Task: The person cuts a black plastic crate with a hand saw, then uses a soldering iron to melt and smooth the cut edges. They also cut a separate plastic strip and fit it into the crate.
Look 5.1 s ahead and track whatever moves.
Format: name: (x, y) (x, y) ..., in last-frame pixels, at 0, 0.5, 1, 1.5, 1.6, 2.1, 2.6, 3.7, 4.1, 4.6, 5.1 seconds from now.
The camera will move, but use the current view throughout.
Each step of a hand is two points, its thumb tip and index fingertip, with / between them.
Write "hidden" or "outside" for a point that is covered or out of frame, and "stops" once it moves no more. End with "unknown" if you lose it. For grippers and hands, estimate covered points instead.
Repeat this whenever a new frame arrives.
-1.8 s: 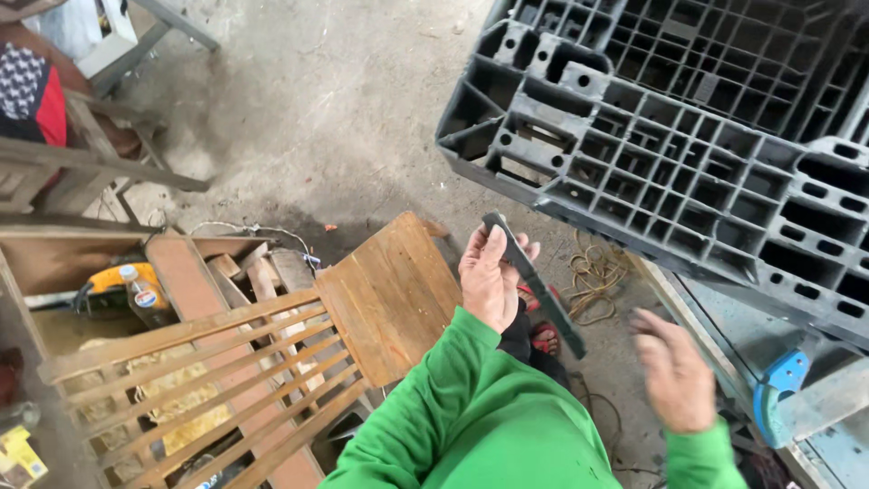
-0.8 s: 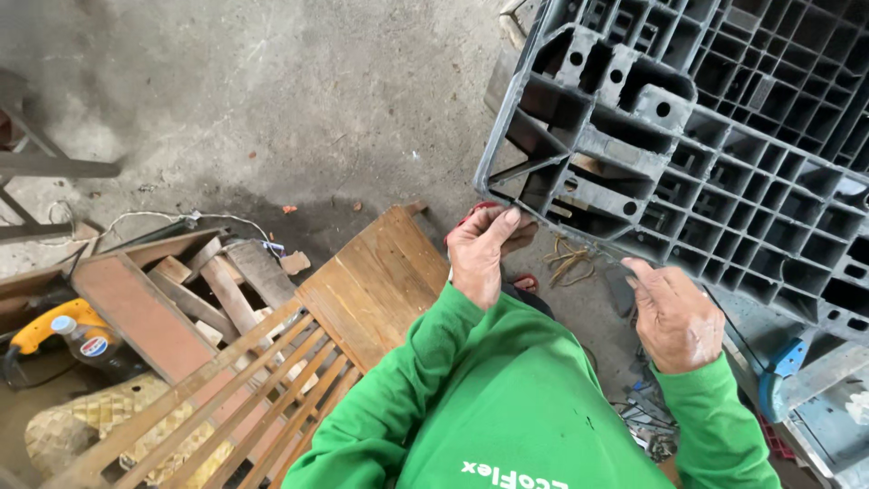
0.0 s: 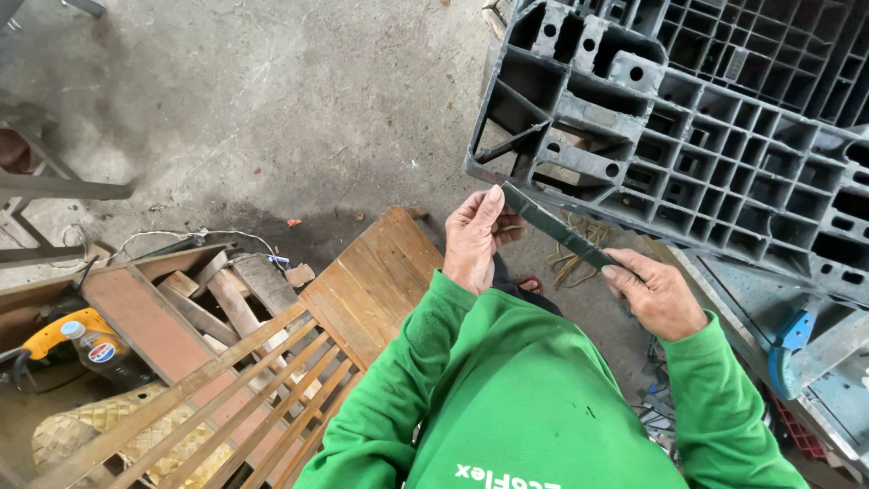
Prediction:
long dark plastic strip: (568, 236) (569, 243) (576, 233) (590, 232) (596, 228) (602, 226) (594, 219) (579, 209) (560, 198) (557, 201) (570, 211)
left hand: (494, 193)/(505, 203) (497, 203)/(512, 208) (507, 204)/(511, 205) (516, 198)/(523, 207) (514, 197)/(521, 207) (510, 196)/(517, 205) (506, 196)/(516, 198) (512, 194)/(523, 195) (508, 193)/(520, 194) (504, 197)/(515, 199) (506, 206)/(522, 202)
right hand: (610, 273)/(599, 256) (609, 283)/(600, 260) (605, 271)/(611, 239) (607, 262)/(616, 229) (610, 259)/(629, 226) (611, 261)/(602, 263) (600, 226)/(578, 232) (568, 222)/(594, 194) (553, 199)/(574, 186) (551, 201)/(568, 190) (556, 206)/(572, 190)

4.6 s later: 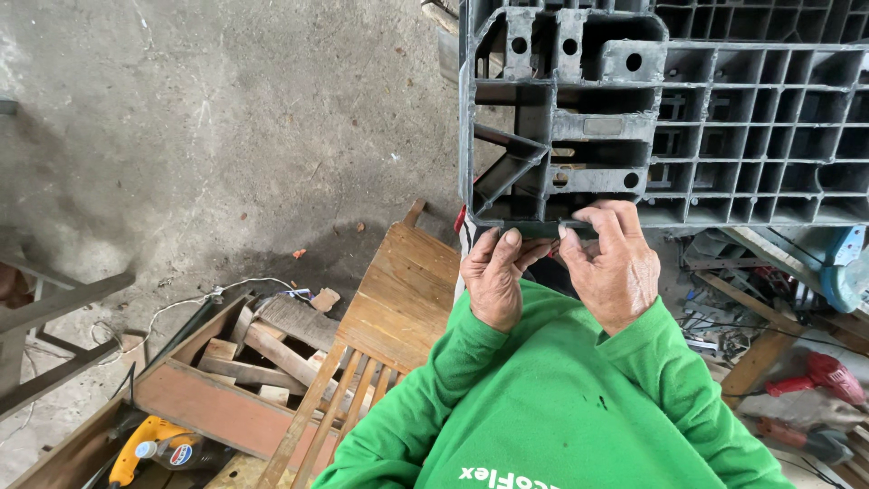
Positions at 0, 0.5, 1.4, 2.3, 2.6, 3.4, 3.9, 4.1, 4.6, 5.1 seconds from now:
long dark plastic strip: (570, 230) (588, 241) (635, 271) (614, 251) (629, 251) (635, 255) (639, 250) (637, 251) (669, 267) (854, 284)
left hand: (510, 235)/(522, 232) (518, 250)/(532, 238) (529, 255)/(540, 251) (521, 249)/(530, 234) (519, 248)/(527, 235) (581, 239)/(564, 229) (590, 242)/(563, 235) (588, 242)/(560, 236) (614, 256)/(582, 253) (807, 261)/(771, 262)
right hand: (563, 233)/(580, 217) (573, 241)/(585, 219) (645, 288)/(654, 255) (635, 277)/(636, 248) (649, 273)/(638, 277) (641, 260)/(620, 257) (642, 257)/(620, 252) (643, 259)/(620, 254) (663, 278)/(639, 268) (802, 297)/(843, 279)

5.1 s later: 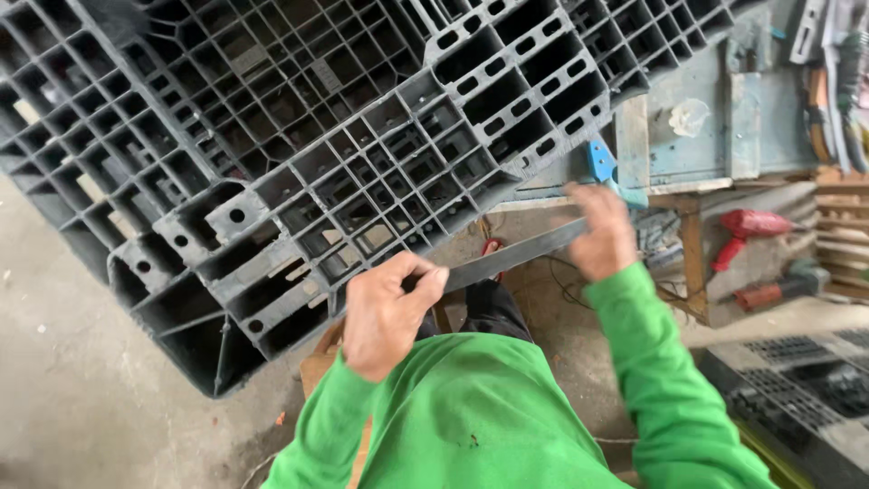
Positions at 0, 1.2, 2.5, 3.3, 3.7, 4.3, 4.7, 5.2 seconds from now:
long dark plastic strip: (500, 259) (592, 163) (536, 166) (247, 164) (249, 141) stops
blue-handled hand saw: (600, 160) (586, 266) (574, 286) (337, 264) (281, 252) (264, 248) (242, 239) (241, 212)
left hand: (441, 275)/(435, 283) (524, 192)/(522, 204) (479, 215)/(480, 227) (220, 205)/(200, 186) (218, 208)/(198, 180) (222, 207)/(204, 182) (222, 204)/(203, 177) (221, 203)/(206, 173)
right hand: (571, 233)/(581, 202) (597, 327)/(604, 280) (583, 311)/(577, 256) (390, 309)/(383, 260) (334, 305)/(335, 252) (318, 311)/(327, 254) (301, 309)/(306, 248) (288, 259)/(299, 209)

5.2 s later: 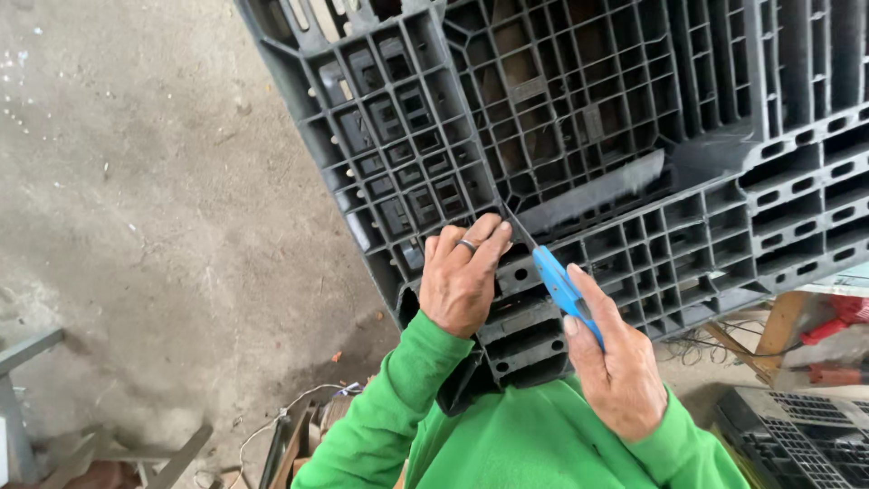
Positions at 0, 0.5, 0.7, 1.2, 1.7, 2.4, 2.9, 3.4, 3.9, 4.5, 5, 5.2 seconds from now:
long dark plastic strip: (573, 201) (583, 197) (583, 195) (581, 197) (583, 202) (583, 192) (578, 179) (584, 198) (573, 187) (578, 182) (569, 195) (566, 186)
blue-handled hand saw: (554, 278) (577, 285) (540, 227) (556, 256) (578, 290) (535, 222) (557, 258) (568, 270) (584, 294) (570, 272) (552, 272) (574, 281)
left hand: (506, 248)/(511, 221) (495, 259)/(516, 217) (498, 259)/(519, 217) (492, 256)/(515, 215) (495, 264)/(515, 216) (498, 258)/(517, 216) (492, 255)/(510, 211) (501, 262)/(515, 215) (495, 253)/(511, 213) (494, 255)/(511, 210) (487, 251)/(507, 211) (489, 248)/(508, 210)
right hand: (568, 322)/(574, 266) (595, 327)/(590, 267) (563, 280)/(555, 228) (581, 301)/(577, 250) (591, 325)/(588, 268) (550, 276)/(547, 231) (562, 315)/(557, 266) (598, 316)/(587, 263) (616, 362)/(604, 304) (588, 334)/(578, 275) (580, 341)/(571, 289) (592, 319)/(571, 265)

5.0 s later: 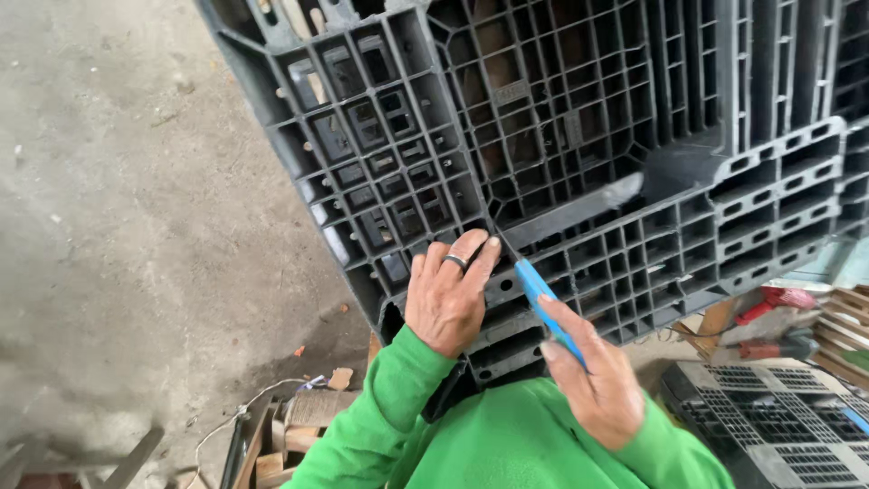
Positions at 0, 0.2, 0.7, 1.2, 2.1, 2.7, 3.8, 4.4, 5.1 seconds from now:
long dark plastic strip: (554, 219) (552, 209) (559, 216) (552, 216) (548, 238) (545, 236) hidden hidden hidden
blue-handled hand saw: (536, 291) (560, 303) (567, 304) (542, 268) (533, 282) (519, 264) (671, 198) (746, 240) outside
small dark plastic piece: hidden hidden hidden hidden hidden hidden hidden (622, 303) outside
left hand: (474, 272)/(495, 235) (476, 269)/(495, 233) (477, 272)/(498, 235) (476, 273)/(499, 235) (483, 270)/(498, 252) (481, 278)/(499, 257) (493, 179)/(486, 177) (628, 308)/(616, 317) outside
right hand: (564, 358)/(555, 307) (578, 342)/(557, 288) (585, 347)/(566, 295) (571, 320)/(546, 277) (567, 333)/(543, 289) (546, 331)/(532, 293) (646, 238)/(685, 210) (760, 311)/(812, 275) outside

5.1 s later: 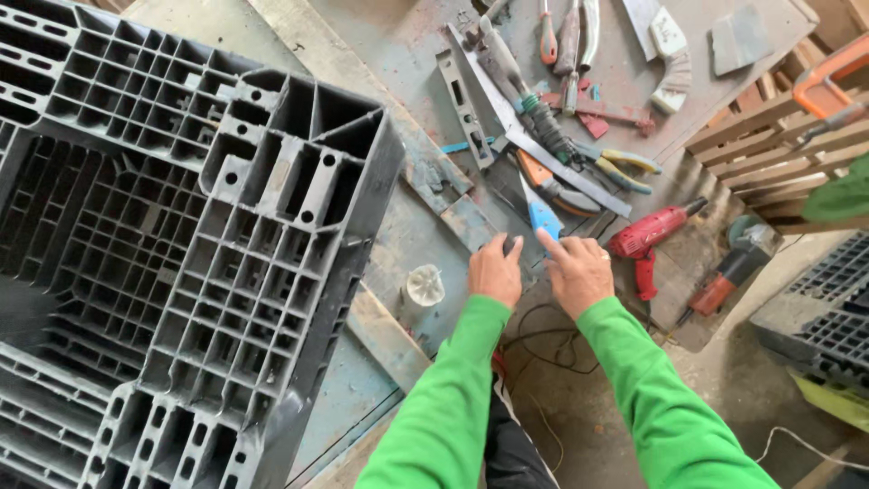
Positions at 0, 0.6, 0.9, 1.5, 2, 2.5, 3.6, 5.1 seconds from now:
blue-handled hand saw: (543, 217) (541, 185) (541, 185) (541, 185) hidden hidden hidden hidden
green-handled soldering iron: (523, 98) (520, 76) (549, 66) (529, 311) (451, 461) (316, 388) outside outside
small dark plastic piece: (506, 246) (485, 337) (434, 351) (435, 346) outside outside outside outside
left hand: (523, 238)/(511, 241) (502, 325)/(504, 334) (452, 337)/(457, 345) (440, 343)/(449, 340) outside outside outside outside
right hand: (547, 266)/(544, 235) (538, 111)/(552, 88) (578, 100)/(584, 78) (572, 363)/(552, 335) (441, 478)/(421, 451) (346, 476)/(340, 458) outside outside

